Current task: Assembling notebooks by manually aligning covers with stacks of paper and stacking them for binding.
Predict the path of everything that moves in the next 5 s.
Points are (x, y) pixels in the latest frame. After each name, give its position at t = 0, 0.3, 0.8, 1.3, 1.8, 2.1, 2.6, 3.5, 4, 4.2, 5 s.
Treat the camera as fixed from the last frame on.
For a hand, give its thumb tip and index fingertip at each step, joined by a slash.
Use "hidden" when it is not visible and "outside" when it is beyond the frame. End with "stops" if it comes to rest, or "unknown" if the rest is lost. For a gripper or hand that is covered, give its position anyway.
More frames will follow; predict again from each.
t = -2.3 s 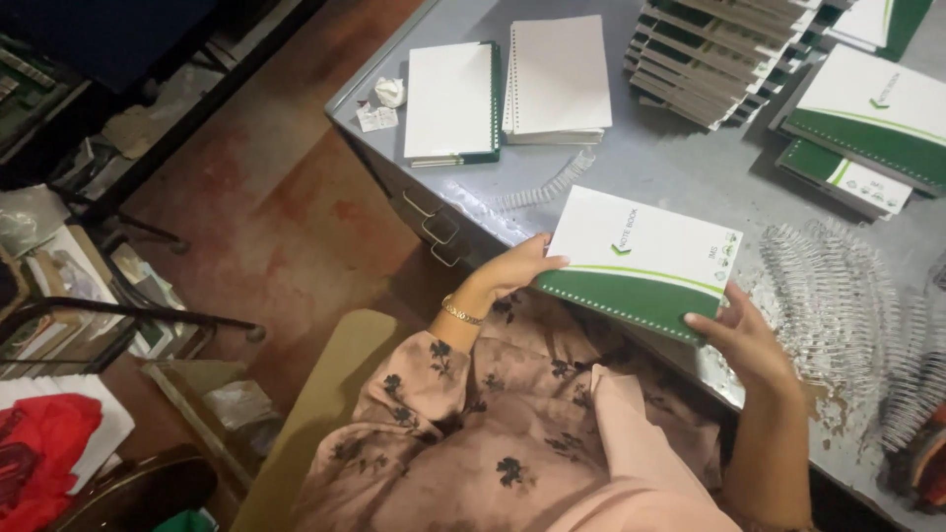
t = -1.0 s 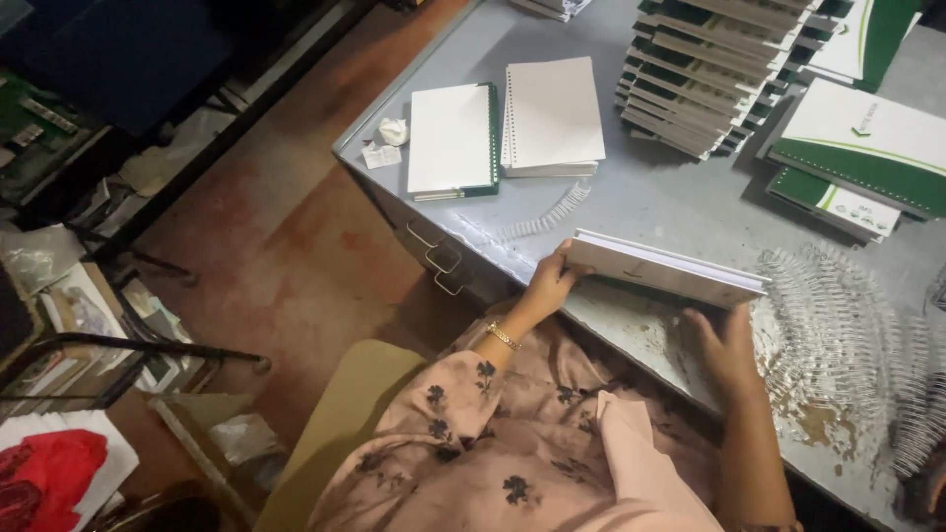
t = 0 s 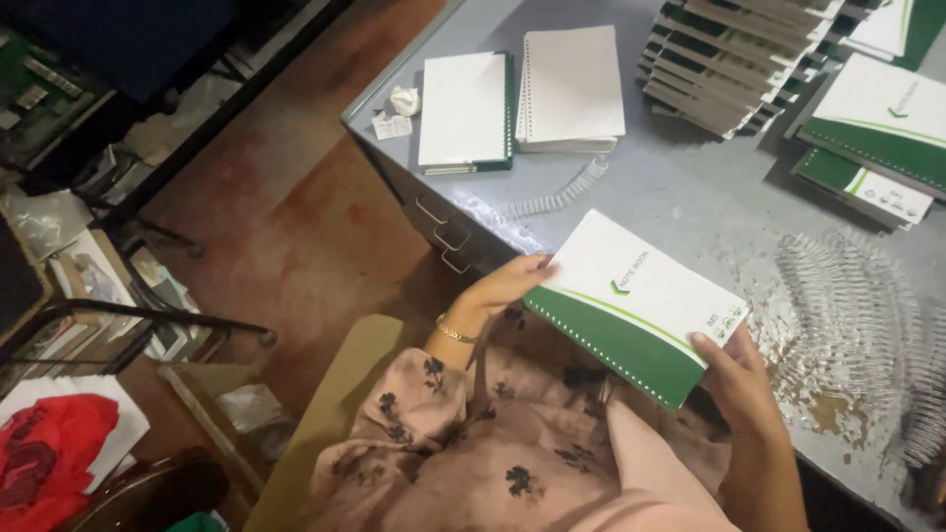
green and white unbound notebook: (636, 306) (650, 270) (630, 276) (716, 275) outside (909, 121) (914, 112) (836, 134) stops
left hand: (559, 262)/(573, 261) (581, 272)/(577, 273) (582, 253)/(573, 232) (657, 248)/(649, 224) (634, 237)/(641, 223) (628, 233)/(637, 230) (625, 234)/(637, 235) (633, 222)/(645, 223) (632, 240)/(643, 240) (626, 239)/(639, 239) (478, 166)/(448, 118)
right hand: (696, 333)/(708, 301) (688, 322)/(724, 299) (683, 323)/(688, 298) (755, 327)/(766, 307) (926, 183)/outside (883, 198)/(921, 179) (938, 166)/(943, 174) (629, 366)/(640, 385) unknown

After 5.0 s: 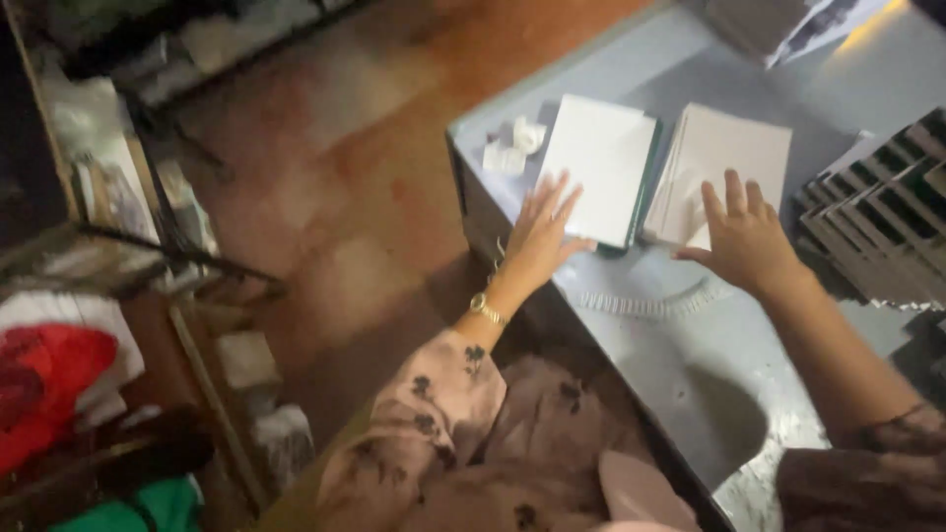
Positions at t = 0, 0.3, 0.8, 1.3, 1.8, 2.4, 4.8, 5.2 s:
plain white punched back cover: (724, 174) (724, 174) (737, 200) (837, 409) (811, 401) (830, 421) stops
green and white front cover: (600, 170) (600, 170) (586, 177) (588, 179) (581, 182) (586, 180) (590, 195) (617, 282)
left hand: (593, 246)/(581, 186) (558, 210)/(530, 188) (554, 210)/(526, 194) (545, 201)/(529, 191) (526, 199)/(518, 188) (538, 215)/(530, 199) (535, 222)/(531, 204) (546, 328)/(541, 300)
right hand: (676, 259)/(708, 184) (699, 268)/(721, 245) (743, 254)/(736, 232) (885, 513)/(858, 473) (789, 483)/(776, 450) outside unknown

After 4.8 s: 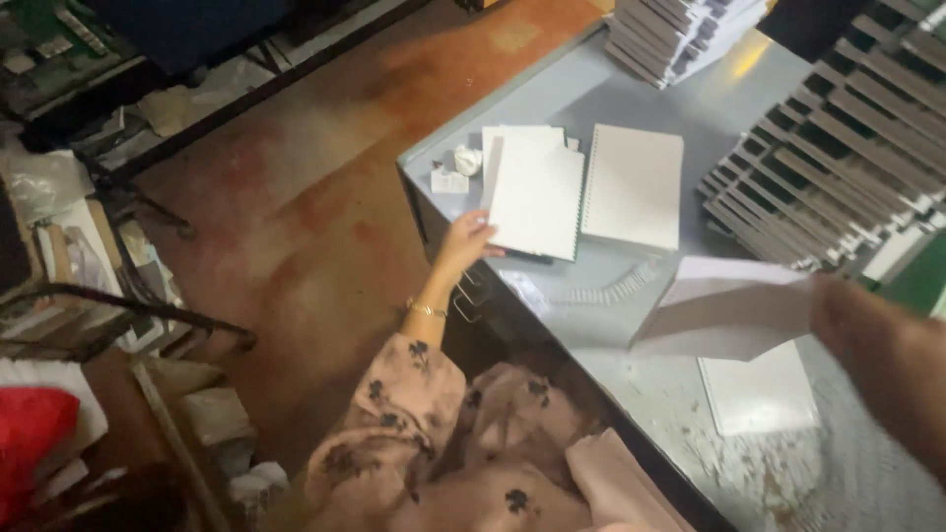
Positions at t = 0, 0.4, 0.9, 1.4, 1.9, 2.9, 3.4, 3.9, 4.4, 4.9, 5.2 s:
plain white punched back cover: (758, 387) (758, 387) (758, 387) (758, 387) (758, 387) (758, 387) (758, 387) (758, 387) (758, 387) (729, 399) (710, 394)
block of punched lined pages: hidden (825, 342) (718, 349) (750, 368) (750, 368) (674, 395) (667, 438) (643, 414) (601, 398) (602, 418) (603, 416)
green and white front cover: (535, 195) (562, 258) (508, 261) (673, 368) (761, 393) (675, 392) (667, 435) (637, 417) (530, 355) (535, 365) (536, 364)
left hand: (492, 225)/(486, 211) (511, 312)/(504, 289) (468, 342)/(458, 314) (597, 406)/(593, 375) (698, 470)/(706, 415) (608, 394)/(594, 396) (613, 444)/(596, 457) (595, 406)/(598, 381) (570, 386)/(565, 366) (571, 399)/(570, 375) (574, 400)/(572, 378)

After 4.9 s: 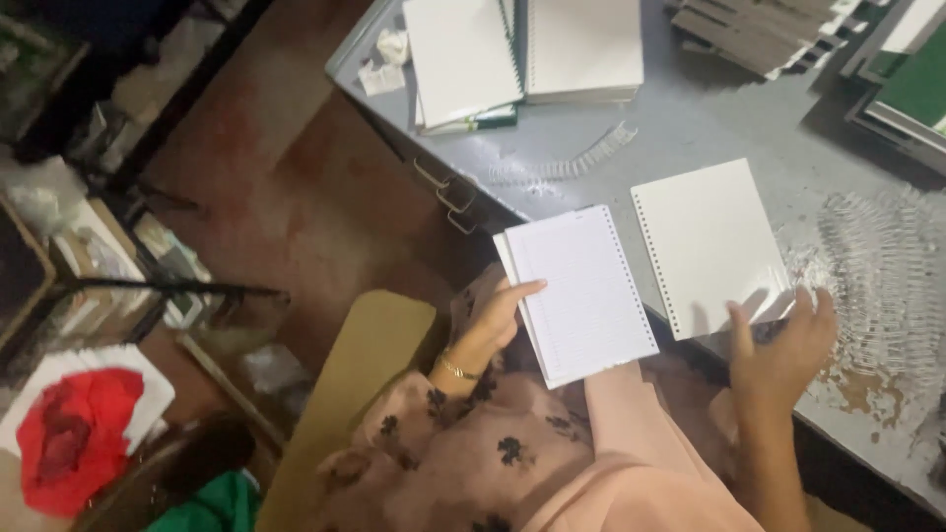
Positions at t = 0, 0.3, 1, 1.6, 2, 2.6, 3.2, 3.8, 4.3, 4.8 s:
plain white punched back cover: (712, 245) (703, 249) (651, 264) (605, 295) hidden hidden hidden hidden hidden hidden
block of punched lined pages: (579, 294) (580, 292) (592, 292) (600, 286) (701, 225) (706, 233) (707, 243) (702, 273) outside outside
green and white front cover: (504, 257) (505, 256) (516, 252) (517, 250) (692, 239) (701, 243) (702, 253) (702, 270) outside outside
left hand: (543, 283)/(544, 260) (547, 283)/(547, 263) (561, 278)/(561, 261) (558, 265)/(556, 253) (609, 241)/(567, 174) (633, 248)/(606, 197) (633, 242)/(618, 210) (639, 260)/(633, 245) (570, 217)/(594, 215) (464, 248)/(481, 239)
right hand: (724, 307)/(798, 288) (699, 305)/(797, 256) (672, 320)/(685, 296) (597, 375)/(581, 343) (732, 292)/(743, 279) (731, 278)/(783, 237) (735, 285)/(771, 255) (768, 317)/(796, 285) outside outside

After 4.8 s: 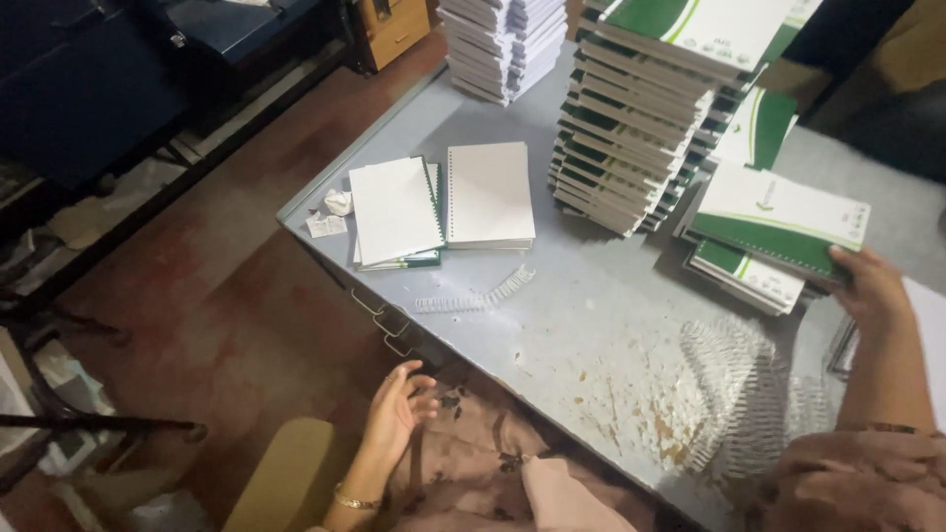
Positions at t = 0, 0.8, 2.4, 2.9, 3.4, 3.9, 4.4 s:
green and white front cover: (779, 220) hidden hidden hidden hidden (753, 219) (753, 219)
block of punched pages with printed title page: hidden hidden hidden hidden (533, 127) (507, 222) (514, 220)
green and white front cover: (396, 210) (396, 210) (403, 202) (408, 208) (411, 209) (424, 220) (386, 217)
left hand: (403, 373)/(419, 364) (377, 261)/(385, 257) (359, 244)/(363, 239) (366, 253)/(361, 245) (387, 251)/(358, 234) (392, 263)/(367, 250) (358, 274)/(341, 258)
right hand: (828, 248)/(832, 234) (620, 194)/(630, 194) unknown

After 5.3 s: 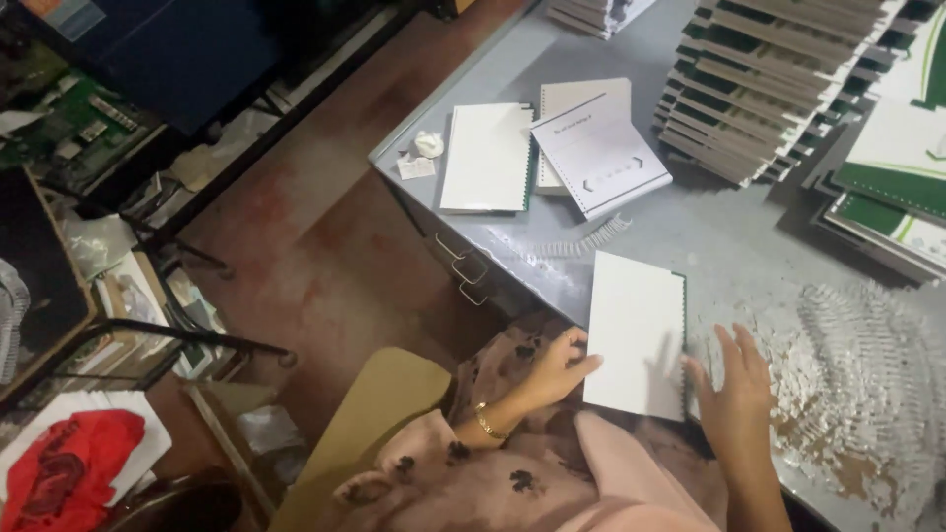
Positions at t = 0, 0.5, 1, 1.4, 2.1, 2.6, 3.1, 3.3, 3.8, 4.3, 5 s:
block of punched pages with printed title page: (600, 154) (602, 151) (604, 136) (757, 238) (685, 344) (738, 300) (738, 300) (691, 347) (691, 340) (695, 344) (706, 368)
green and white front cover: (637, 335) (556, 339) (499, 300) (487, 276) (532, 282) (689, 312) (690, 341) (690, 345) (691, 339) (693, 344) (706, 366)
left hand: (597, 357)/(594, 347) (512, 358)/(510, 346) (455, 331)/(455, 325) (442, 308)/(443, 303) (485, 316)/(483, 308) (594, 340)/(607, 348) (638, 339)/(629, 298) (635, 342)/(627, 295) (638, 344)/(631, 297) (623, 348)/(617, 362) (662, 406)/(664, 408)
right hand: (692, 359)/(716, 329) (630, 198)/(599, 177) (658, 168)/(646, 143) (840, 255)/(829, 231) (651, 419)/(656, 379) (685, 387)/(682, 387) (667, 399)/(661, 392) (670, 396)/(667, 389) (673, 406)/(648, 418) (669, 409)/(652, 411) (723, 426)/(744, 406)

